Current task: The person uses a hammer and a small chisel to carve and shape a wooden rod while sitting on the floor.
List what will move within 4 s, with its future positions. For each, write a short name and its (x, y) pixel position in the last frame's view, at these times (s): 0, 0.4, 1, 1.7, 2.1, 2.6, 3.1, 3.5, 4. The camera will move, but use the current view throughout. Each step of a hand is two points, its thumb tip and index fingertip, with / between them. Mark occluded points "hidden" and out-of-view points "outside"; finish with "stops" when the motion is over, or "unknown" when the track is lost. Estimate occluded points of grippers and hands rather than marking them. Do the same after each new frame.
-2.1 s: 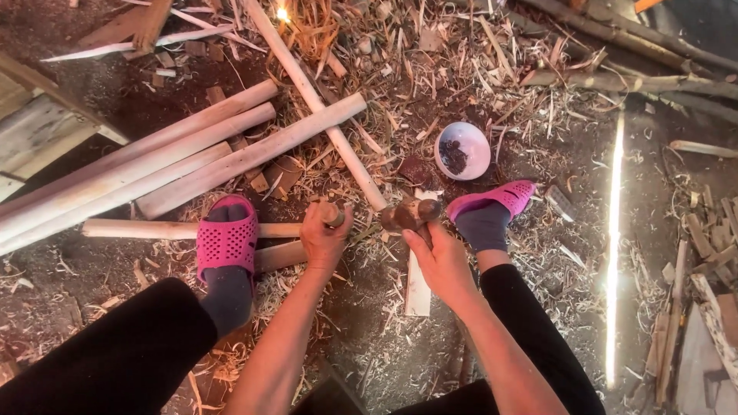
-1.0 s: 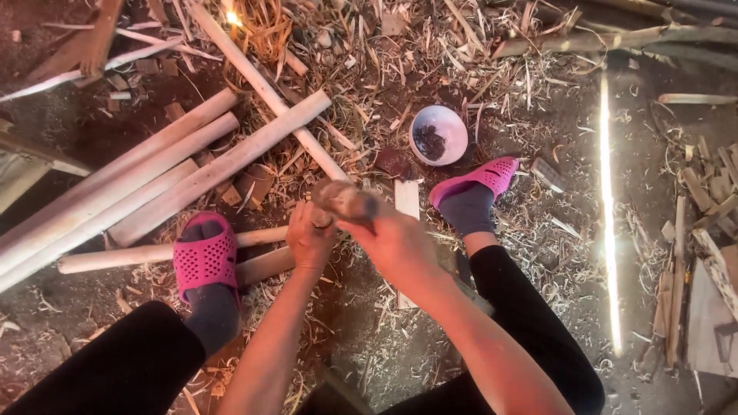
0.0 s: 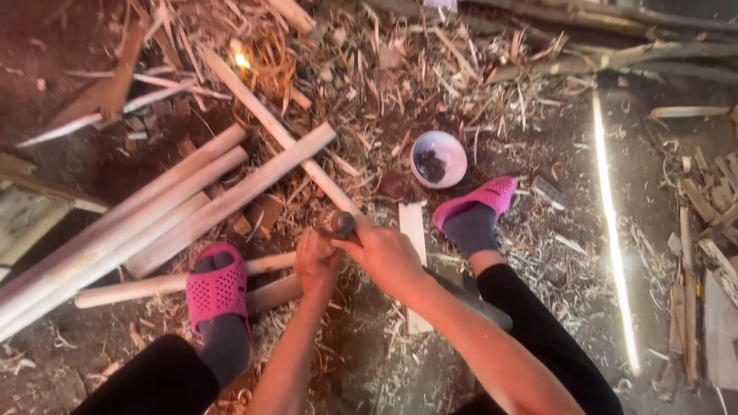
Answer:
hammer with wooden handle: (341, 226) (336, 229) (337, 223) (368, 211) (421, 229) (435, 231) (445, 238) (439, 234) (454, 231)
small wooden-handled chisel: (326, 234) (323, 234) (321, 246) (260, 231) (281, 233) (293, 229) (298, 227) (303, 224) (322, 223)
left hand: (342, 245)/(324, 233) (344, 243)/(327, 237) (338, 248)/(322, 239) (281, 217)/(272, 220) (305, 225)/(297, 224) (318, 219)/(311, 229) (319, 213)/(303, 234) (328, 211)/(313, 231) (345, 216)/(326, 232)
right hand: (336, 245)/(357, 233) (339, 249)/(360, 236) (341, 242)/(360, 231) (363, 230)/(371, 226) (420, 238)/(415, 255) (438, 246)/(425, 255) (447, 257)/(431, 259) (441, 257)/(426, 257) (456, 253)/(438, 251)

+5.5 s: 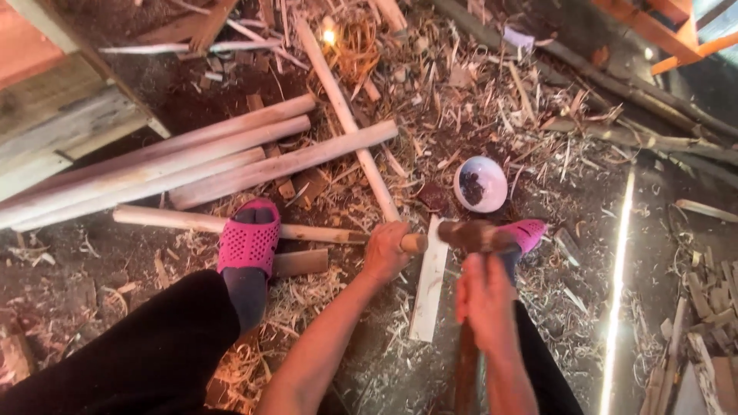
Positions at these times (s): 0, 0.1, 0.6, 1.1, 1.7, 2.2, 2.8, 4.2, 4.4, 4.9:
hammer with wooden handle: (476, 239) (525, 243) (541, 251) (581, 255) (539, 255) (490, 250) (446, 262) (470, 286) stops
small wooden-handled chisel: (394, 241) (395, 245) (394, 245) (393, 243) (393, 242) (389, 242) (388, 252) (287, 221) (290, 210) (314, 211)
left hand: (416, 246)/(409, 244) (418, 242)/(409, 245) (415, 243)/(408, 245) (418, 246)/(411, 243) (414, 247)/(408, 247) (414, 243)/(407, 242) (407, 245)/(407, 246) (271, 194)/(261, 197) (280, 188)/(285, 190) (321, 186)/(320, 203)
right hand: (474, 264)/(466, 263) (516, 265)/(498, 266) (527, 275)/(500, 276) (576, 283)/(526, 276) (529, 278)/(492, 284) (500, 274)/(474, 302) (459, 266)/(439, 293) (477, 292)/(458, 312) (476, 292)/(458, 311) (473, 288)/(458, 308)

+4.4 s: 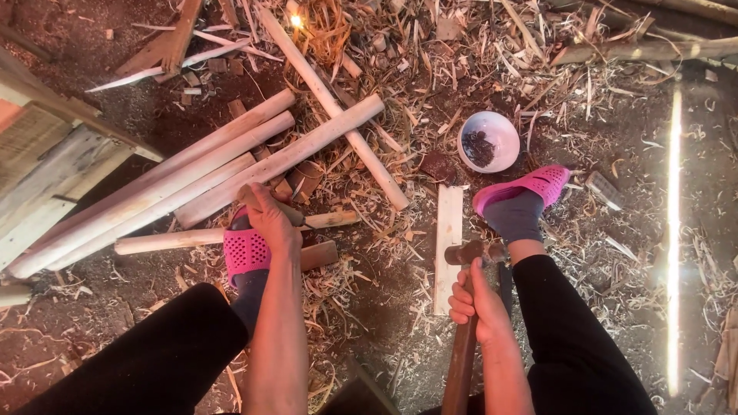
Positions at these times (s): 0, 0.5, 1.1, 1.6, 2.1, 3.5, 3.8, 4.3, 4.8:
hammer with wooden handle: (474, 254) (473, 249) (472, 251) (426, 195) (293, 222) (303, 201) (326, 221) (312, 218) (401, 220)
small wooden-handled chisel: (273, 206) (293, 204) (300, 199) (306, 210) (322, 206) (333, 201) (330, 216) (335, 208) (338, 205)
left hand: (256, 187)/(266, 188) (295, 177)/(299, 195) (322, 180)/(322, 198) (335, 199)/(329, 207) (349, 202)/(344, 201) (352, 200)/(350, 201) (356, 202)/(356, 199) (359, 214)/(355, 209) (359, 204)/(352, 209)
right hand: (481, 259)/(464, 282) (477, 255)/(463, 279) (475, 255)/(462, 280) (413, 212)/(414, 238) (290, 245)/(306, 248) (306, 236)/(328, 269) (312, 243)/(339, 233) (307, 238)/(342, 257) (388, 260)/(371, 242)

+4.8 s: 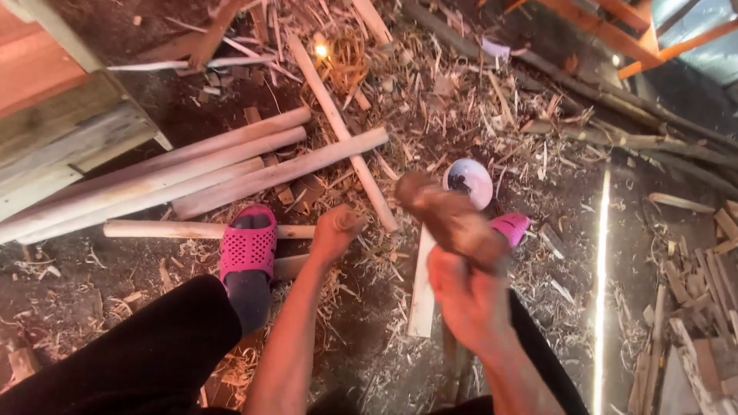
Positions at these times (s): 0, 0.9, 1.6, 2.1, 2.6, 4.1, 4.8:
hammer with wooden handle: (453, 222) (371, 215) (369, 231) (364, 231) (430, 261) (435, 280) (426, 262)
small wooden-handled chisel: (343, 221) (347, 217) (348, 232) (346, 231) (332, 220) (321, 204) (335, 216)
left hand: (363, 223)/(355, 226) (357, 222)/(352, 209) (362, 239)/(358, 237) (361, 236)/(357, 224) (351, 209)/(344, 221) (343, 191)/(331, 203) (356, 202)/(343, 221)
right hand: (437, 255)/(426, 238) (364, 233)/(365, 218) (373, 264)/(376, 259) (365, 251)/(369, 231) (425, 277)/(420, 287) (434, 294)/(428, 306) (425, 275)/(420, 287)

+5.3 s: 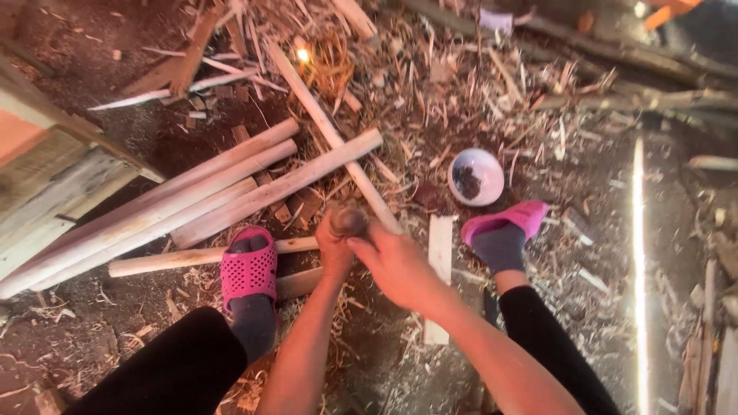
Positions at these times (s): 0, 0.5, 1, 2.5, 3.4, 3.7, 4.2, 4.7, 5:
hammer with wooden handle: (348, 222) (324, 240) (319, 244) (304, 244) (342, 212) (332, 235) (421, 260) (431, 286) (422, 290)
small wooden-handled chisel: (333, 228) hidden hidden hidden (334, 249) (322, 243) (297, 235) (291, 233) (300, 233)
left hand: (359, 223)/(354, 226) (348, 235)/(345, 231) (328, 255)/(343, 243) (339, 229)/(334, 230) (340, 238)/(345, 246) (343, 232)/(337, 231) (297, 220)/(295, 227) (301, 215)/(297, 225) (317, 216)/(308, 226)
right hand: (355, 244)/(368, 255) (323, 264)/(340, 258) (328, 271)/(337, 262) (328, 262)/(314, 258) (351, 223)/(350, 244) (341, 248)/(346, 260) (428, 271)/(419, 293) (436, 300)/(426, 323) (424, 300)/(415, 324)

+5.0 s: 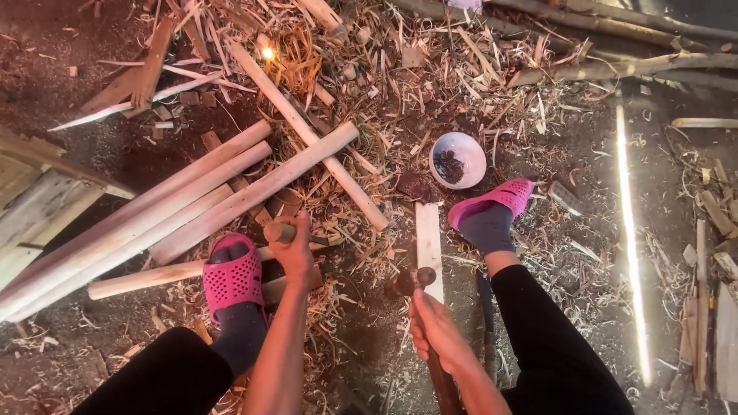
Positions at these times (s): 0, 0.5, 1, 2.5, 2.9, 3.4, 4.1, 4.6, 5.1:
hammer with wooden handle: (414, 281) (387, 240) (335, 229) (361, 229) (318, 237) (330, 219) (326, 226) (403, 252) (346, 244)
small wooden-handled chisel: (287, 234) (311, 236) (322, 244) (315, 237) (313, 254) (324, 243) (309, 242) (286, 235) (297, 236)
left hand: (303, 215)/(295, 226) (330, 218)/(325, 233) (337, 239)/(331, 242) (334, 219)/(329, 233) (339, 239)/(321, 225) (343, 239)/(331, 229) (331, 229)/(321, 232) (306, 216)/(297, 228) (320, 222)/(312, 231)
right hand: (417, 292)/(409, 316) (396, 262)/(389, 280) (342, 248)/(350, 261) (371, 245)/(364, 271) (317, 245)/(337, 250) (328, 232)/(350, 253) (330, 242)/(344, 243) (410, 268)/(405, 287) (359, 274)/(352, 265)

